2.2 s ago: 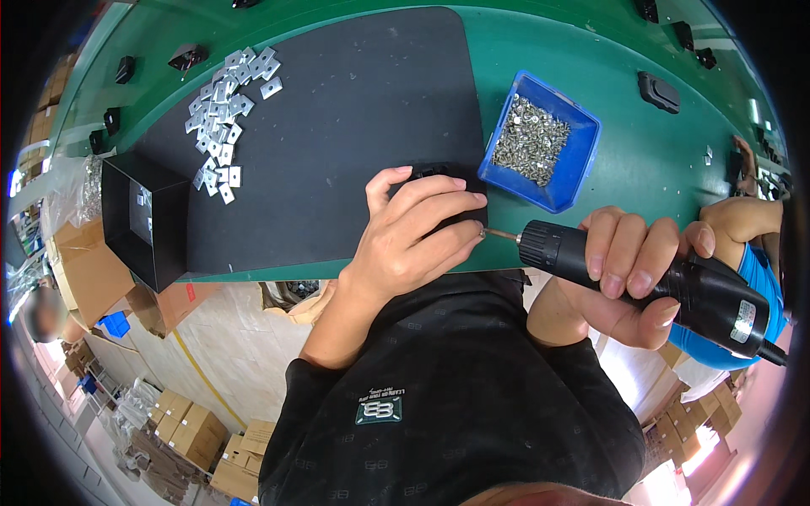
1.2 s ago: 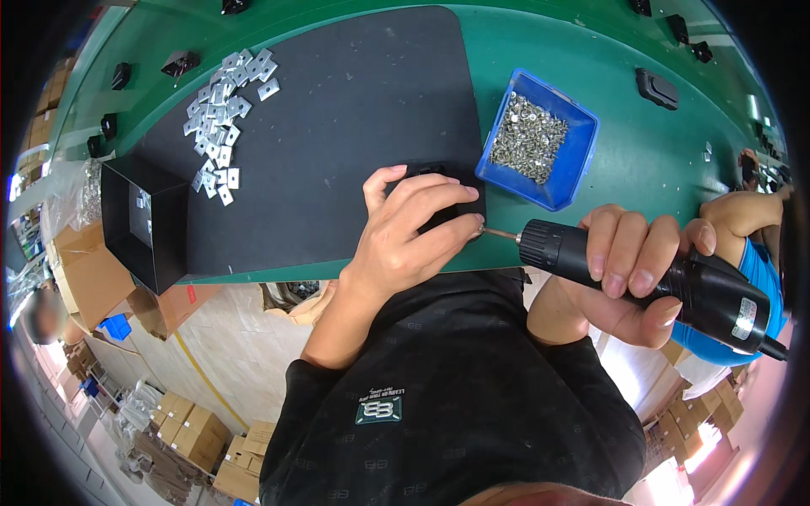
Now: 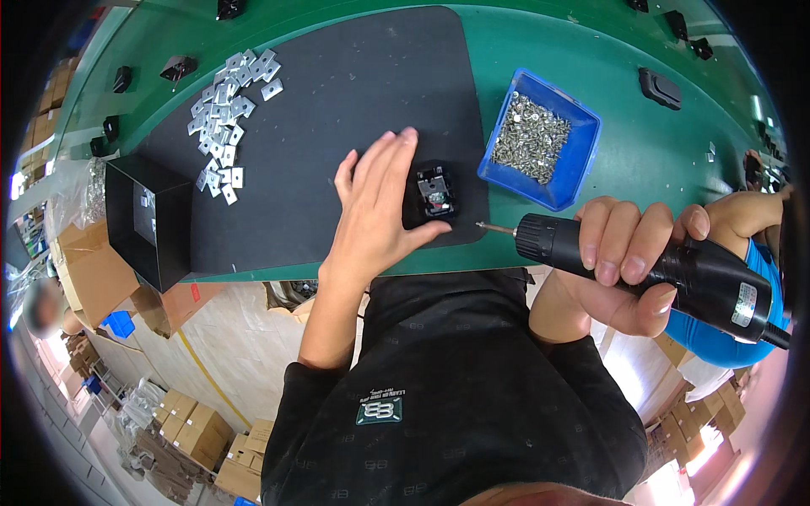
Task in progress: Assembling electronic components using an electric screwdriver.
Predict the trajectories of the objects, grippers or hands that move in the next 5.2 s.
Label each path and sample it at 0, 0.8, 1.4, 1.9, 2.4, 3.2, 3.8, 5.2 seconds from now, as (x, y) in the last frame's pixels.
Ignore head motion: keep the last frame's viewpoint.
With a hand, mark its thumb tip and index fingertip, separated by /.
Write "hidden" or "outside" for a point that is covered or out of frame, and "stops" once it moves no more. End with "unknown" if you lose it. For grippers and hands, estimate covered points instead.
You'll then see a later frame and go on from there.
black electric screwdriver: (652, 268) (635, 261) (636, 266) (641, 255) (724, 275) (703, 247) (693, 256) (687, 238)
black plastic housing with wires: (434, 192) (462, 220) (468, 220) (473, 219) (377, 62) outside stops
black plastic housing with wires: (230, 8) (230, 8) (230, 8) (230, 8) (230, 8) (329, 72) (361, 110) (361, 110)
small square metal plate: (272, 89) (272, 89) (272, 89) (272, 89) (272, 89) (272, 89) (278, 94) (349, 112)
small silver screw: (480, 224) (465, 210) hidden hidden hidden hidden hidden hidden
left hand: (442, 226)/(423, 141) (463, 250)/(459, 179) (470, 249)/(469, 177) (477, 245)/(477, 174) (403, 108)/(378, 25) (361, 96)/(319, 56) (286, 104)/(276, 94) (346, 121)/(338, 111)
right hand: (666, 328)/(712, 208) (636, 316)/(693, 198) (636, 322)/(694, 211) (640, 310)/(658, 237) (750, 325)/(777, 271) (716, 259)/(732, 214) (705, 271)/(724, 219) (694, 253)/(714, 193)

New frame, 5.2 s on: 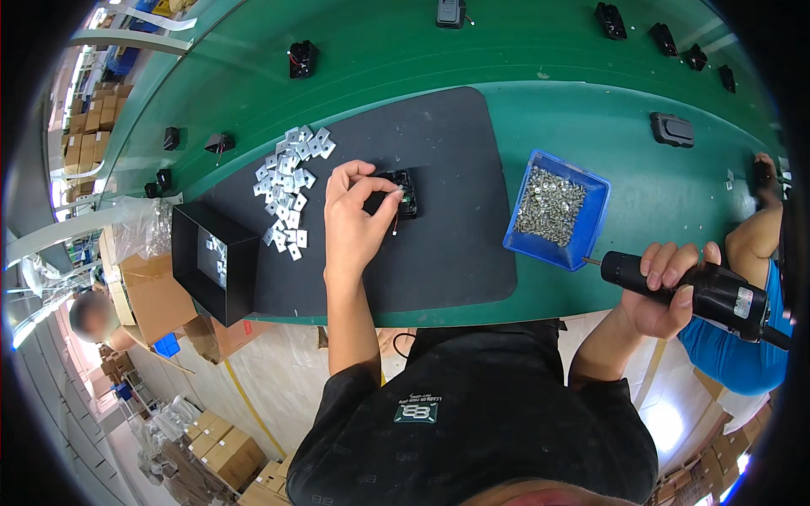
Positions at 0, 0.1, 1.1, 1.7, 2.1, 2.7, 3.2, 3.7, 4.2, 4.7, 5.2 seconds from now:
black electric screwdriver: (683, 286) (683, 286) (686, 298) (697, 328) (704, 332) (683, 346) (682, 346) (679, 331) (669, 338) (658, 340) (654, 337)
black plastic housing with wires: (396, 195) (396, 195) (396, 195) (396, 195) (396, 195) (396, 195) (396, 195) (396, 195) (419, 196) (494, 267) (497, 273)
small square metal plate: (397, 190) (404, 187) (412, 181) (412, 181) (412, 181) (412, 181) (412, 181) (412, 181) (416, 185) (493, 257) (496, 264)
small silver screw: hidden hidden hidden hidden (551, 248) (539, 284) (536, 283) (564, 283) (537, 299) (536, 291) (530, 289)
left hand: (395, 196)/(388, 188) (400, 194)/(393, 186) (382, 183)/(375, 160) (535, 223)/(533, 221) (537, 249)/(548, 239) (533, 285)/(540, 279) (531, 285)/(535, 280) (500, 275)/(490, 197) (429, 220)/(406, 158) (496, 293)/(484, 215) (497, 295)/(492, 228)
right hand: (688, 300)/(711, 238) (687, 301)/(710, 239) (688, 311)/(713, 246) (688, 344)/(719, 280) (703, 369)/(743, 303) (690, 406)/(739, 335) (685, 401)/(734, 327) (684, 383)/(735, 290) (669, 392)/(723, 288) (624, 388)/(690, 296) (623, 376)/(678, 284)

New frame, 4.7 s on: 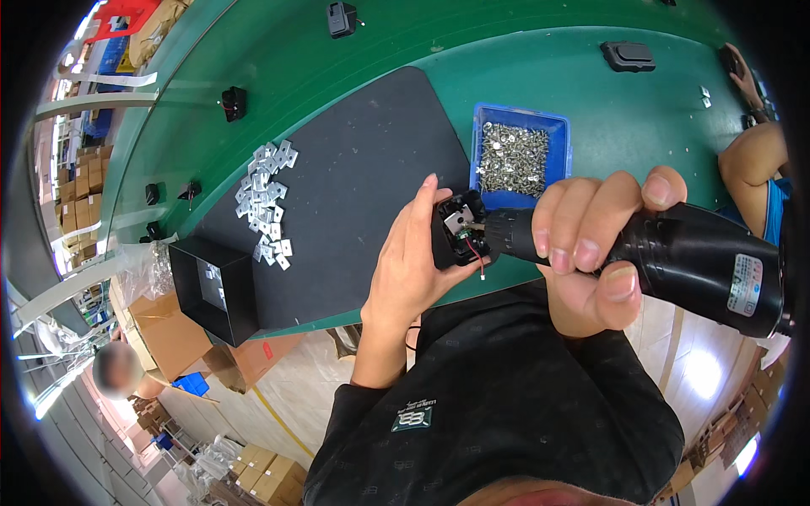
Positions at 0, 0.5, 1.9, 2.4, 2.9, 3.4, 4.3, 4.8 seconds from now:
black electric screwdriver: (639, 250) (634, 250) (714, 217) (712, 236) (690, 221) (686, 243) (680, 248) (676, 246)
black plastic housing with wires: (462, 229) (465, 234) (359, 170) (270, 104) stops
black plastic housing with wires: (234, 104) (234, 104) (234, 104) (220, 125) (370, 215) (379, 211) stops
small square metal plate: (459, 220) (462, 225) (351, 164) (270, 100) stops
small square metal plate: hidden hidden hidden hidden hidden (270, 206) (367, 219) (374, 202)
left hand: (478, 259)/(439, 179) (479, 260)/(450, 190) (390, 195)/(345, 140) (234, 119)/(212, 121) (400, 216)/(348, 203) (279, 194)/(266, 198) (368, 222)/(365, 214) (379, 202)/(366, 192)
right hand: (615, 322)/(663, 186) (608, 307)/(644, 178) unknown

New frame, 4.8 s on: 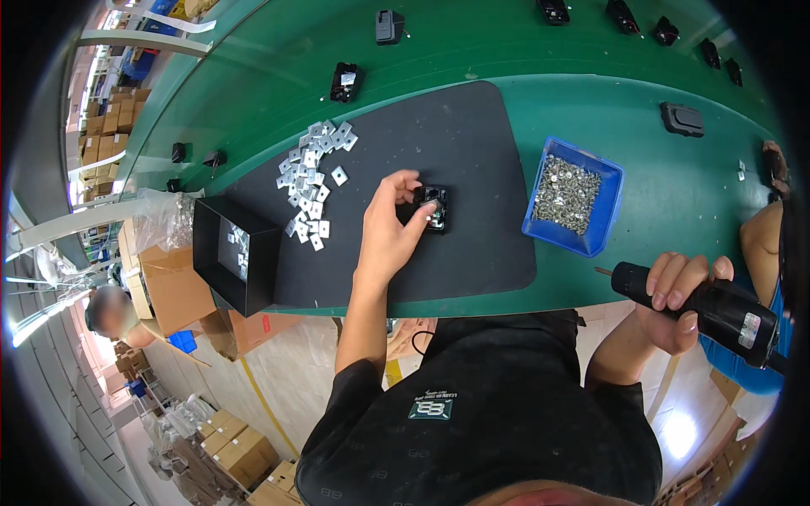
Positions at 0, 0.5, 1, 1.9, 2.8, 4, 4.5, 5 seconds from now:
black electric screwdriver: (695, 305) (696, 309) (704, 334) (709, 340) (700, 339) (672, 311) (666, 306) (665, 304)
black plastic housing with wires: (433, 209) (433, 209) (433, 209) (433, 209) (433, 209) (495, 260) (521, 272) (522, 271)
small square metal plate: (432, 205) (438, 207) (438, 207) (438, 207) (438, 207) (494, 251) (519, 264) (522, 263)
small silver screw: hidden hidden hidden (575, 271) (567, 280) (549, 267) (544, 269) hidden
left hand: (431, 204)/(421, 193) (423, 210)/(424, 177) (552, 199)/(551, 192) (563, 274)/(569, 259) (560, 286)/(563, 274) (495, 283)/(494, 218) (520, 295)/(526, 234) (522, 293)/(529, 236)
right hand: (688, 329)/(721, 256) (685, 336)/(721, 262) (682, 367)/(725, 291) (704, 409)/(761, 339) (696, 411)/(755, 342) (674, 376)/(723, 284) (655, 354)/(707, 242) (646, 353)/(690, 266)

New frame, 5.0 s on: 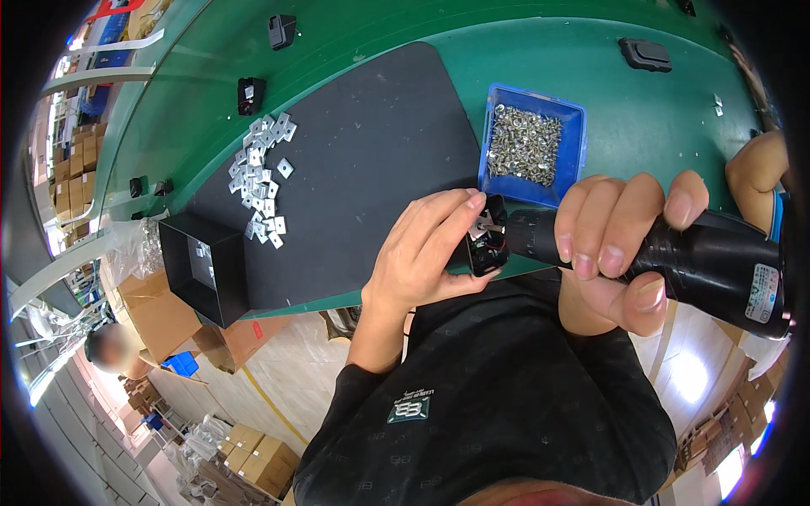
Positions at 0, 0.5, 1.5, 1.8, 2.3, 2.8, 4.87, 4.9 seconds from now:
black electric screwdriver: (652, 256) (661, 248) (715, 258) (717, 250) (694, 227) (692, 234) (706, 272) (705, 271)
black plastic housing with wires: (482, 235) (479, 226) (281, 43) stops
black plastic housing with wires: hidden hidden outside (416, 46) (405, 167) stops
small square metal plate: (481, 226) (478, 217) (280, 42) stops
small square metal plate: (285, 168) (285, 168) (285, 168) (285, 168) (285, 168) (294, 165) (407, 159) (407, 159)
left hand: (489, 259)/(481, 195) (488, 254)/(481, 180) outside (419, 73)/(430, 8) (399, 190)/(368, 138) (297, 176)/(286, 174) (519, 173)/(520, 163) (521, 174)/(522, 164)
right hand: (635, 320)/(678, 203) (652, 335)/(715, 206) (685, 252)/(716, 207) (688, 246)/(718, 198) (684, 239)/(710, 171) (678, 241)/(702, 175) (657, 272)/(696, 214) (657, 269)/(695, 213)

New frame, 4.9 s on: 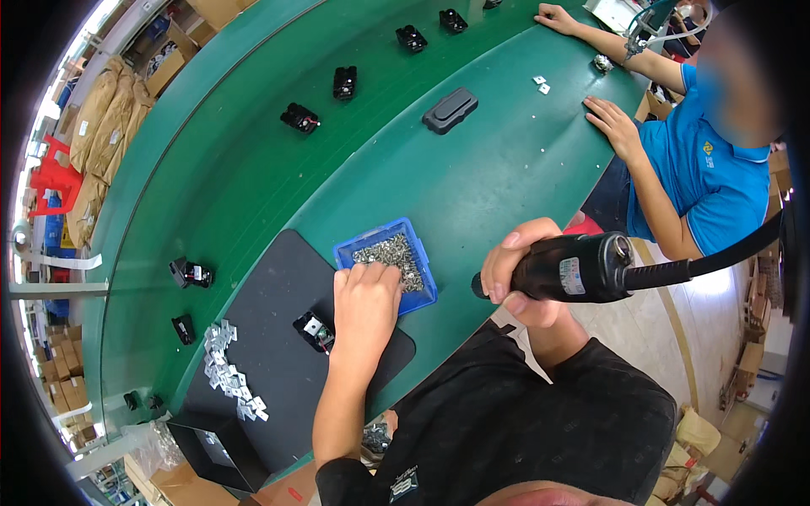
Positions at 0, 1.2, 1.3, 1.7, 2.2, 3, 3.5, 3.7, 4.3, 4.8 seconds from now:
black electric screwdriver: (552, 269) (526, 298) (530, 313) (502, 328) (486, 329) (469, 322) (427, 341) (411, 342) (415, 352) (531, 270)
black plastic housing with wires: (315, 331) (315, 331) (315, 331) (315, 331) (315, 331) (315, 331) (360, 347) (371, 348) (368, 347) (325, 327)
small square metal plate: (313, 326) (313, 326) (313, 326) (313, 326) (313, 326) (313, 326) (352, 342) (364, 343) (359, 342) (316, 323)
small silver screw: hidden hidden (419, 309) (416, 329) (417, 332) (364, 350) (327, 366) (323, 368) hidden hidden
left hand: (399, 288)/(394, 281) (402, 309)/(396, 298) (413, 316)/(407, 305) (416, 335)/(407, 321) (419, 335)/(410, 320) (345, 351)/(291, 311) (391, 361)/(340, 323) (403, 361)/(350, 322) (402, 361)/(352, 321) (353, 343)/(302, 308)
right hand: (501, 306)/(510, 237) (499, 348)/(497, 243) (554, 373)/(558, 237) (547, 382)/(552, 253) (519, 380)/(513, 274) (503, 367)/(485, 261) (461, 387)/(425, 265) (445, 383)/(397, 279) (418, 395)/(406, 339) (613, 297)/(594, 170)

